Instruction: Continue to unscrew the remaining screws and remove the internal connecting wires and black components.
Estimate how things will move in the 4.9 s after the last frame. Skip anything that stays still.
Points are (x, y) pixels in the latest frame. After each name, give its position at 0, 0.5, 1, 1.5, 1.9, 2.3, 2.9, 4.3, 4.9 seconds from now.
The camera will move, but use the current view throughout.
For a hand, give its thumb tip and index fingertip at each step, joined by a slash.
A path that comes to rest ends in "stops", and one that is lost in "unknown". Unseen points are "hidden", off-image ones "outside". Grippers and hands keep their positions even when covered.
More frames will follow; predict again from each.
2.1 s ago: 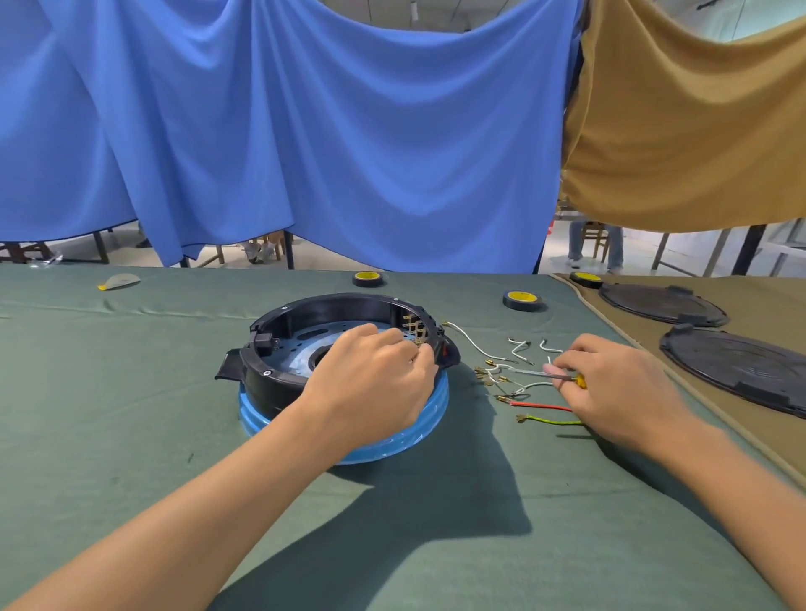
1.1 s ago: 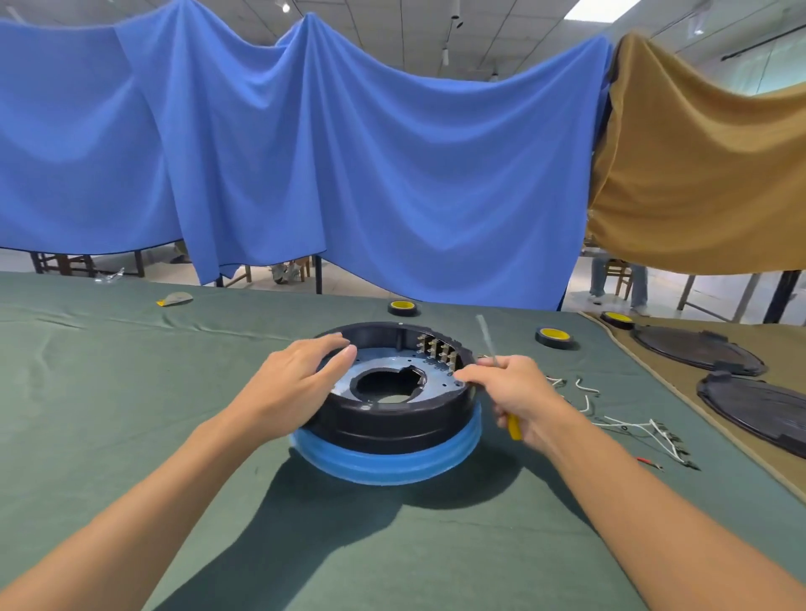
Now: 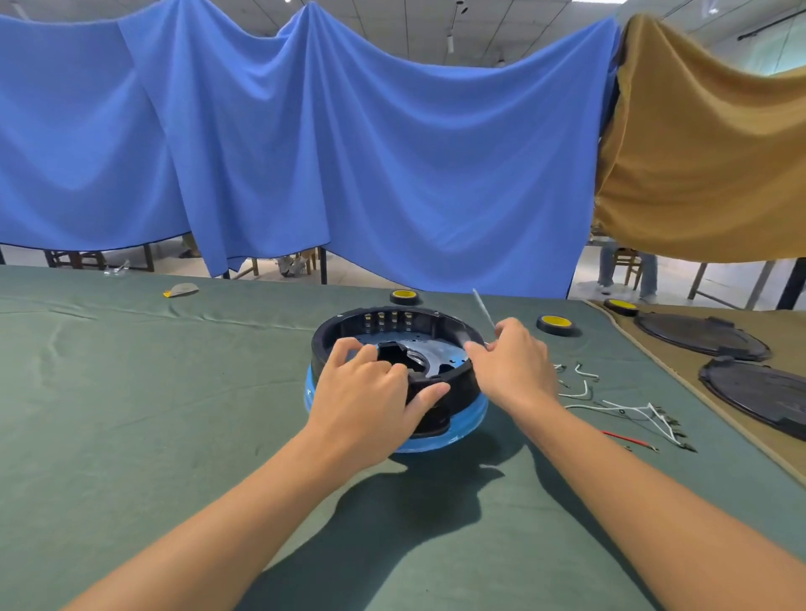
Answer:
yellow-handled screwdriver: (494, 325) (506, 386) (491, 401) (500, 388) (487, 396) (492, 392) (523, 391) (593, 346) (640, 367)
black power socket: hidden (445, 365) (445, 365) (445, 365) (451, 353) (455, 346) (419, 347) (539, 348) (622, 391)
left hand: (441, 383)/(381, 407) (443, 384)/(401, 375) (440, 368)/(407, 370) (441, 369)/(408, 369) (443, 370)/(410, 370) (450, 364)/(422, 362) (422, 330)/(420, 338) (538, 350)/(524, 338) (501, 363)/(485, 358)
right hand: (474, 340)/(494, 336) (492, 390)/(488, 387) (477, 395)/(481, 410) (489, 381)/(491, 396) (481, 393)/(490, 412) (486, 385)/(484, 395) (516, 385)/(512, 396) (567, 340)/(567, 358) (600, 388)/(619, 381)

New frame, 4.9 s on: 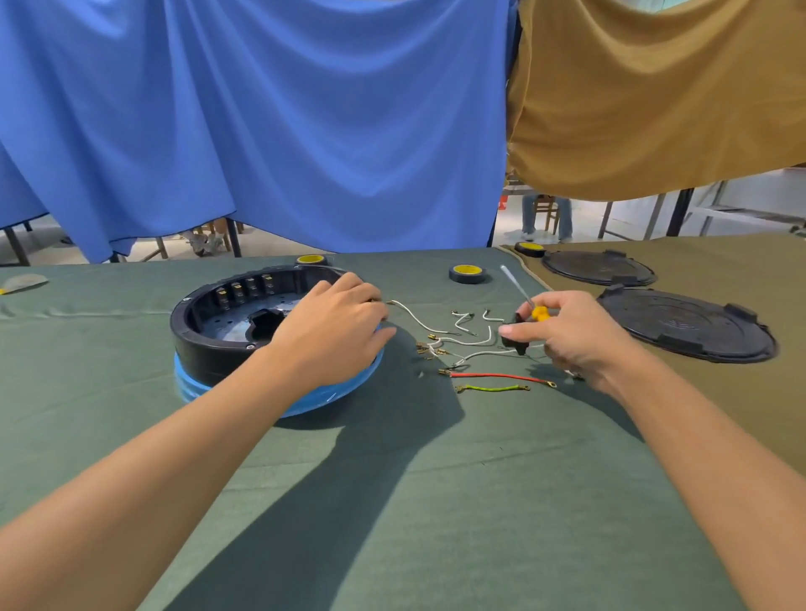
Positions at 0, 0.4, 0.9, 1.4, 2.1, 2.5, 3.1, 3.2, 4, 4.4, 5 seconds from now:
black and blue electric cooker base: (275, 340) (268, 339) (264, 345) (265, 344) (263, 347) (269, 360) (273, 378) (269, 380) (281, 386) stops
yellow-handled screwdriver: (533, 306) (448, 378) (477, 370) (492, 359) (420, 318) (388, 319) (385, 314) (384, 313) (248, 337) (252, 353) (239, 347)
black power socket: (515, 334) (455, 397) (470, 403) (483, 388) (485, 396) stops
left hand: (396, 322)/(384, 318) (380, 311)/(371, 327) (355, 309)/(354, 317) (355, 314)/(351, 319) (334, 329)/(308, 351) (341, 314)/(331, 329) (166, 313)/(182, 317) (166, 322)/(189, 326) (159, 341)/(187, 313) stops
right hand: (497, 334)/(515, 324) (438, 422)/(434, 396) (473, 412)/(455, 393) (484, 393)/(468, 377) (394, 328)/(403, 345) (345, 325)/(390, 341) (358, 349)/(393, 352) (354, 345)/(385, 344) (214, 337)/(215, 352) (221, 355)/(209, 363) (207, 345)/(201, 357)

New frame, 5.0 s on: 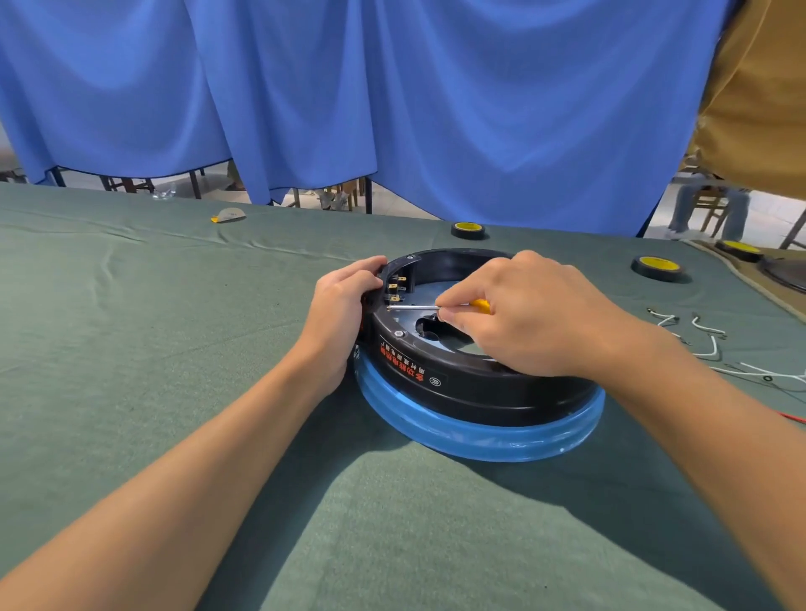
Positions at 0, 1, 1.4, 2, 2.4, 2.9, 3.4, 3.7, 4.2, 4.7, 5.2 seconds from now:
black and blue electric cooker base: (476, 355) (480, 356) (472, 353) (451, 319) (448, 312) (471, 317) stops
yellow-handled screwdriver: (463, 306) (465, 316) (493, 295) (538, 246) (537, 262) (468, 354) (447, 340) (447, 359) (505, 374) (498, 375) (488, 358)
left hand: (374, 287)/(388, 260) (373, 290)/(392, 261) (370, 289)/(389, 263) (363, 279)/(369, 262) (379, 278)/(372, 260) (398, 284)/(388, 261) (399, 282)/(425, 292) (400, 283)/(426, 297) stops
right hand: (437, 297)/(423, 309) (439, 309)/(443, 313) (481, 294)/(494, 308) (556, 259)/(563, 276) (551, 272)/(549, 294) (460, 361)/(457, 353) (490, 395)/(452, 337) (490, 410)/(447, 347) (500, 371)/(448, 350) (485, 375)/(496, 382) (467, 355)/(460, 361)

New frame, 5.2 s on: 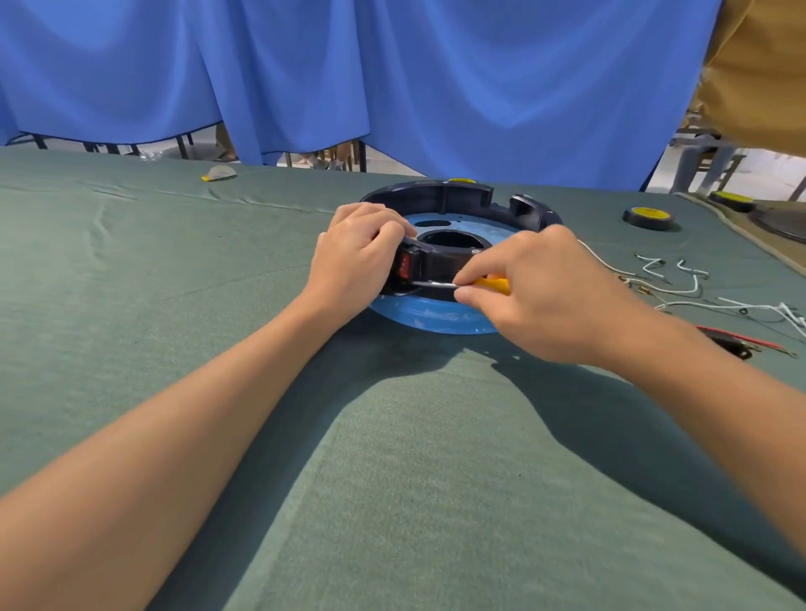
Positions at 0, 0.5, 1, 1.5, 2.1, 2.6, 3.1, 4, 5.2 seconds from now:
black and blue electric cooker base: (458, 256) (458, 256) (456, 254) (448, 254) (457, 256) (459, 255) (458, 253) (468, 283) (467, 283)
yellow-handled screwdriver: (474, 286) (465, 307) (489, 292) (464, 260) (438, 340) (602, 320) (666, 325) (470, 211) (462, 227)
red and black rocker switch: (407, 265) (398, 268) (391, 270) (393, 267) (422, 385) (580, 351) (659, 356) (643, 358) (643, 358)
left hand: (389, 222)/(419, 238) (393, 223)/(417, 234) (392, 221)/(415, 236) (383, 225)/(406, 220) (381, 224)/(406, 227) (406, 222)/(421, 231) (407, 221)/(419, 228) (391, 228)/(388, 199) (384, 226)/(380, 200)
right hand: (453, 283)/(447, 291) (444, 303)/(443, 321) (480, 288)/(483, 311) (454, 250)/(457, 271) (397, 401)/(439, 361) (568, 379)/(581, 346) (639, 369)/(635, 333) (462, 201)/(434, 211) (462, 214)/(429, 229)

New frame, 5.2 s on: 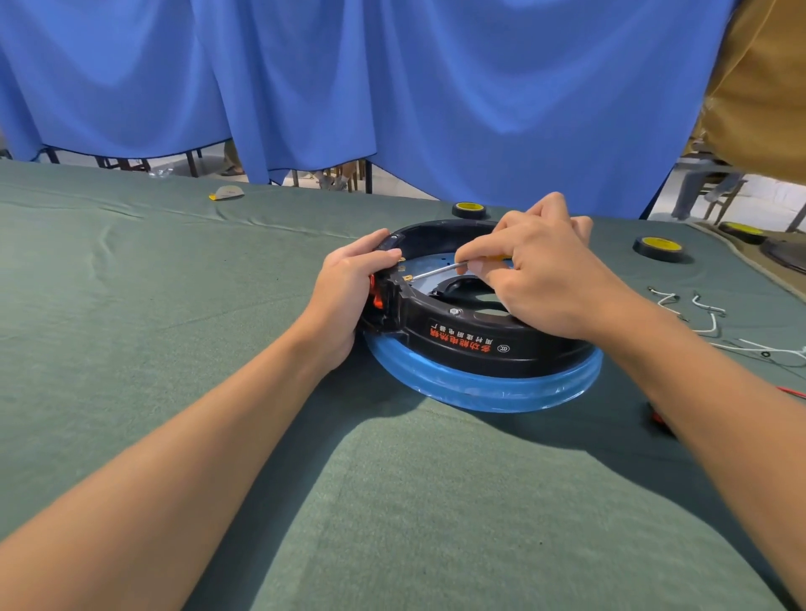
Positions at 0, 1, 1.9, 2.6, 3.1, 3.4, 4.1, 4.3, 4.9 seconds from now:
black and blue electric cooker base: (479, 317) (467, 297) (468, 289) stops
yellow-handled screwdriver: (476, 262) (642, 243) (421, 307) (455, 326) (444, 340) (443, 319) (470, 279) (466, 288) (464, 292)
red and black rocker switch: (378, 294) (378, 294) (378, 294) (378, 294) (388, 300) (381, 299) (389, 319) (389, 319) (427, 293)
left hand: (394, 258)/(390, 230) (391, 252)/(383, 227) (386, 243)/(389, 226) (387, 247)/(390, 227) (388, 245)/(389, 225) (385, 244)/(386, 226) (387, 244)/(392, 228) (384, 242)/(391, 230) (373, 231)/(392, 249)
right hand: (476, 249)/(442, 263) (540, 219)/(519, 213) (454, 354)/(427, 309) (442, 327)/(417, 315) (441, 328)/(414, 327) (457, 321)/(432, 305) (485, 291)/(462, 302) (425, 297)/(452, 298) (419, 294)/(426, 295)

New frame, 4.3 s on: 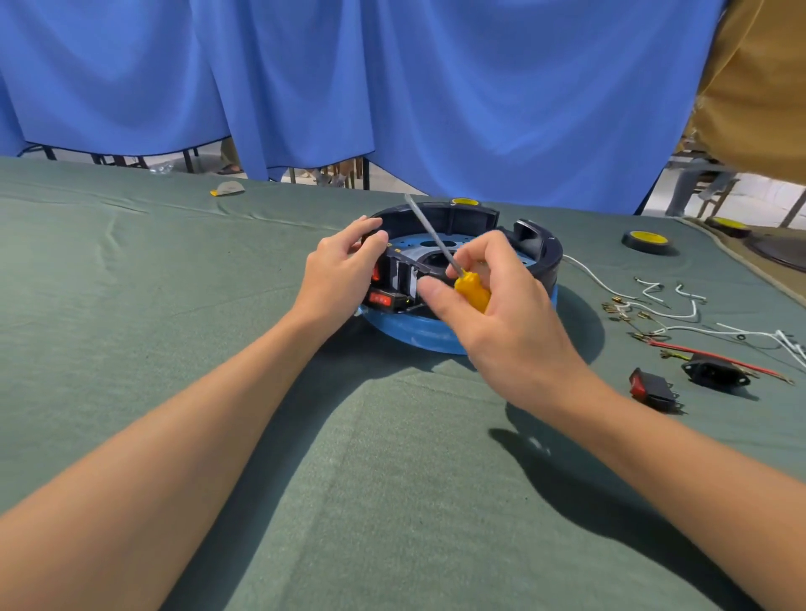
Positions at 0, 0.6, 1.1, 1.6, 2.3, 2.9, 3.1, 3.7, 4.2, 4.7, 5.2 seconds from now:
black and blue electric cooker base: (458, 277) (463, 277) (465, 277) (460, 276) (457, 275) (451, 293) (454, 294) (457, 294) (458, 293) (456, 294) (442, 277)
yellow-handled screwdriver: (458, 271) (456, 275) (674, 322) (611, 335) (638, 285) (461, 234) (448, 235) (441, 239) (423, 242) (423, 244) (470, 184)
red and black rocker switch: (387, 300) (423, 275) (627, 348) (600, 378) (595, 384) stops
left hand: (382, 232)/(389, 221) (371, 221)/(389, 239) (431, 238)/(438, 245) (428, 236)/(432, 255) (398, 244)/(388, 244) (367, 232)/(389, 228) (364, 233)/(386, 232) (361, 233)/(387, 234) (362, 235)/(384, 234) (362, 235)/(386, 239) (349, 235)/(368, 215)
right hand: (421, 279)/(445, 280) (414, 276)/(421, 278) (632, 359)/(623, 353) (591, 363)/(574, 352) (607, 292)/(587, 301) (462, 229)/(437, 234) (452, 227)/(417, 226) (455, 231)/(414, 232) (470, 234)/(424, 247) (448, 236)/(401, 237) (504, 194)/(499, 204)

